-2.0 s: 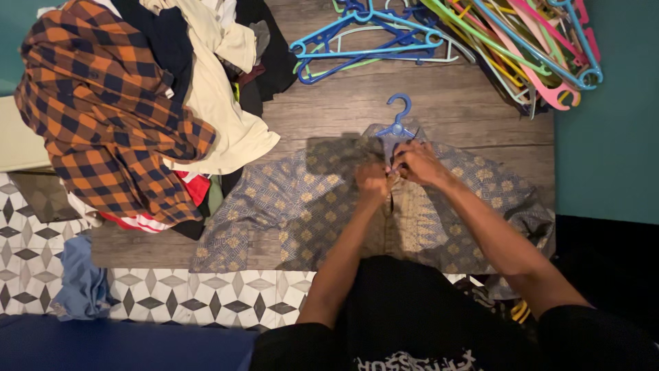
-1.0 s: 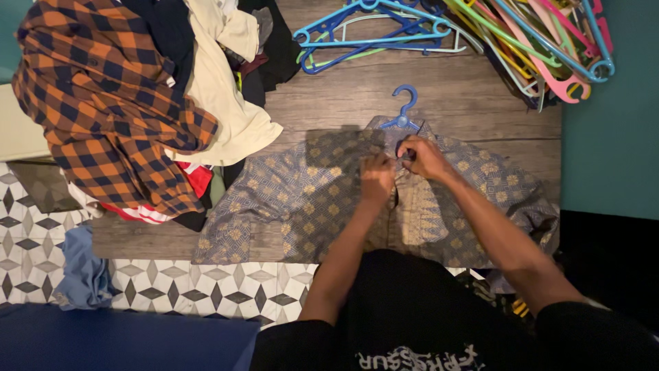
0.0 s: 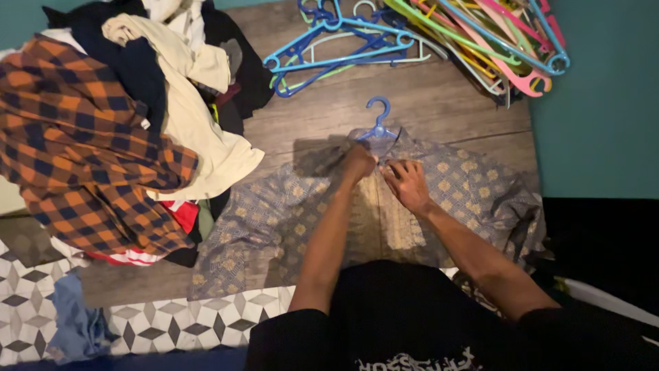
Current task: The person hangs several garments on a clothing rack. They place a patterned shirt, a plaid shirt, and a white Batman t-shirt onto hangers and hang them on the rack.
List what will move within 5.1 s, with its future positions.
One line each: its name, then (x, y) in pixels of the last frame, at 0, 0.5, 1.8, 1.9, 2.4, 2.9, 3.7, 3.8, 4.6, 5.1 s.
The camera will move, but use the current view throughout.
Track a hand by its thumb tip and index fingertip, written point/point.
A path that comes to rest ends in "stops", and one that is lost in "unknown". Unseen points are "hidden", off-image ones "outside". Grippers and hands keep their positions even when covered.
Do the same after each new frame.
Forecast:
grey and gold patterned shirt: (379, 214) (378, 211) (382, 206) (384, 207) (387, 214) (386, 217) (380, 208) (384, 213) (369, 269) (297, 325)
blue plastic hanger: (378, 127) (378, 127) (378, 127) (378, 127) (389, 128) (385, 131) (391, 117) (391, 120) (365, 221) (248, 301)
left hand: (373, 154)/(369, 151) (372, 163)/(379, 164) (276, 206)/(253, 194) (272, 213)/(252, 200) (231, 261)/(215, 258) (349, 198)/(340, 180) (325, 189)/(312, 170) (333, 168)/(312, 147) (286, 245)/(279, 237) (175, 327)/(170, 320)
right hand: (387, 179)/(380, 168) (394, 182)/(381, 165) (484, 179)/(509, 169) (472, 178)/(501, 170) (400, 143)/(398, 126) (391, 135)/(397, 124) (401, 123)/(413, 117) (401, 124)/(413, 116) (459, 247)/(467, 223) (464, 293)/(473, 276)

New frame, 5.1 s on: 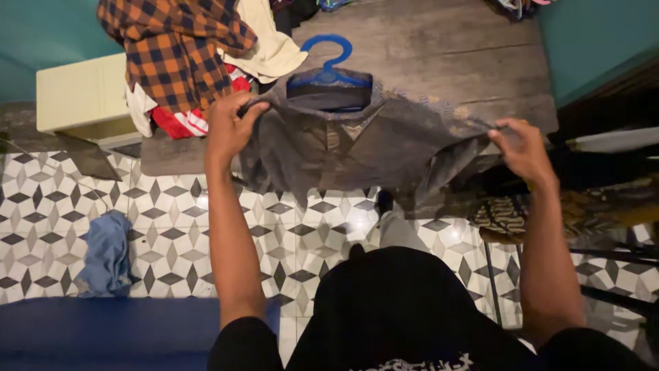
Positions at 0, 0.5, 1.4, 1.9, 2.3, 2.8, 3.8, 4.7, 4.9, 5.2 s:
grey and gold patterned shirt: (350, 146) (332, 144) (378, 161) (413, 181) (447, 171) (413, 164) (452, 232) (611, 318) outside outside
blue plastic hanger: (327, 72) (307, 59) (363, 69) (423, 105) (540, 63) (542, 87) (461, 216) (607, 279) (655, 296) outside
left hand: (265, 104)/(260, 103) (232, 97)/(229, 95) (304, 121)/(288, 127) (360, 159)/(348, 158) (349, 193)/(344, 184) (259, 164)/(261, 157) (416, 200)/(413, 193) (568, 274)/(556, 263) (614, 299)/(602, 286) outside
right hand: (489, 134)/(496, 125) (453, 225)/(443, 214) (502, 178)/(508, 165) (444, 107)/(449, 100) (577, 49)/(578, 60) (575, 83)/(572, 88) (506, 272)/(510, 277) outside outside outside

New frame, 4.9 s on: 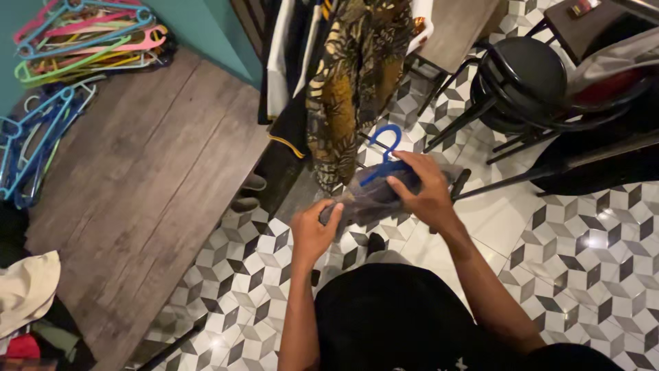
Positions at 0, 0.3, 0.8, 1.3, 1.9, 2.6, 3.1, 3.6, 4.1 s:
grey and gold patterned shirt: (376, 198) (410, 168) (420, 123) (426, 68) (424, 30) (410, 25) (403, 33) (389, 60) (385, 65)
blue plastic hanger: (386, 163) (412, 140) (427, 96) (466, 36) outside outside outside stops
left hand: (341, 206)/(334, 203) (377, 184)/(370, 181) (394, 143)/(386, 141) (409, 101)/(401, 78) (396, 49)/(393, 50) (366, 41)/(363, 48) (363, 69)/(346, 73) (321, 123)/(322, 129) (312, 134)/(299, 142)
right hand: (391, 181)/(396, 154) (419, 172)/(432, 152) (423, 128)/(419, 112) (442, 47)/(444, 53) outside outside outside outside outside

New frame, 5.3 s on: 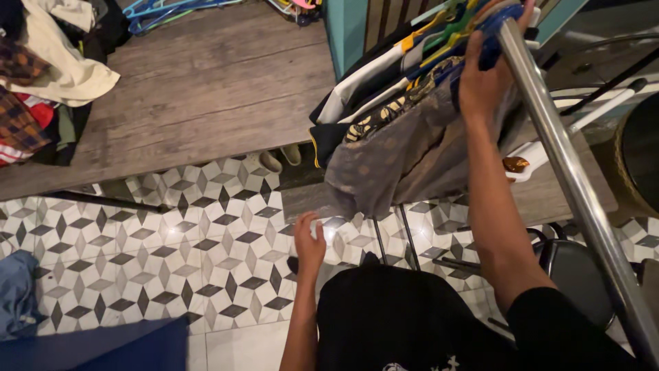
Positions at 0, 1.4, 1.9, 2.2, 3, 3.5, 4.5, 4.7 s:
grey and gold patterned shirt: (412, 160) (480, 154) (480, 154) (480, 154) (480, 154) (480, 154) (432, 147) (438, 145)
blue plastic hanger: (484, 49) (555, 53) (549, 46) (527, 56) (541, 57) stops
left hand: (319, 224)/(318, 216) (469, 116)/(473, 92) (534, 81)/(593, 39) (520, 55)/(580, 20) (500, 115)/(524, 101) (487, 119)/(509, 107) (380, 131)/(370, 117) (375, 132)/(365, 121)
right hand: (472, 38)/(526, 14) (503, 102)/(520, 81) (561, 108)/(609, 71) (557, 117)/(610, 80) (569, 118)/(600, 86) (571, 116)/(603, 88) (509, 161)/(520, 152) (520, 142)/(542, 134)

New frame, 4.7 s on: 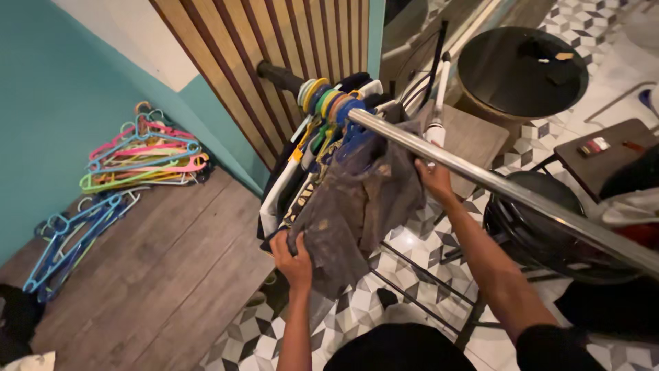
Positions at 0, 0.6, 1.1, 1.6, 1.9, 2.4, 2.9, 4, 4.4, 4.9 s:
grey and gold patterned shirt: (358, 206) (357, 205) (376, 208) (378, 206) (391, 213) stops
left hand: (300, 233)/(286, 230) (295, 234)/(285, 240) (309, 229)/(305, 229) (309, 238)/(303, 234) (303, 264)/(293, 252) (276, 345)/(258, 328) outside outside outside outside
right hand: (416, 162)/(425, 147) (430, 138)/(433, 132) (452, 131)/(449, 124) (445, 123)/(446, 116) (412, 194)/(414, 181) (311, 308)/(301, 294) outside/(220, 369) outside outside (86, 366)/(70, 361)

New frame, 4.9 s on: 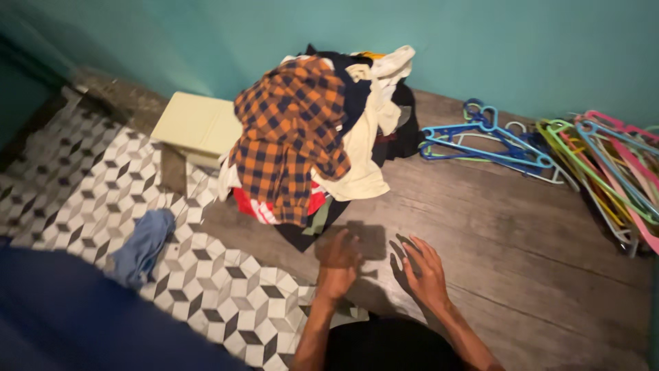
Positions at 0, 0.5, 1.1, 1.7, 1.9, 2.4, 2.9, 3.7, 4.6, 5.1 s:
orange and navy plaid shirt: (288, 134) (288, 134) (287, 133) (305, 166) (317, 172) (390, 262) (407, 303) (378, 302) (380, 349) outside
left hand: (358, 255)/(358, 239) (333, 203)/(330, 187) (290, 155)/(287, 148) (367, 246)/(371, 240) (378, 267)/(381, 260) (371, 270)/(375, 258) (393, 298)/(411, 283) (407, 274)/(407, 260) outside outside
right hand: (406, 260)/(405, 243) (394, 239)/(396, 224) (361, 222)/(361, 209) (358, 242)/(353, 230) (391, 240)/(382, 225) (484, 263)/(458, 234) (537, 270)/(481, 266) (495, 364)/(488, 351) outside outside

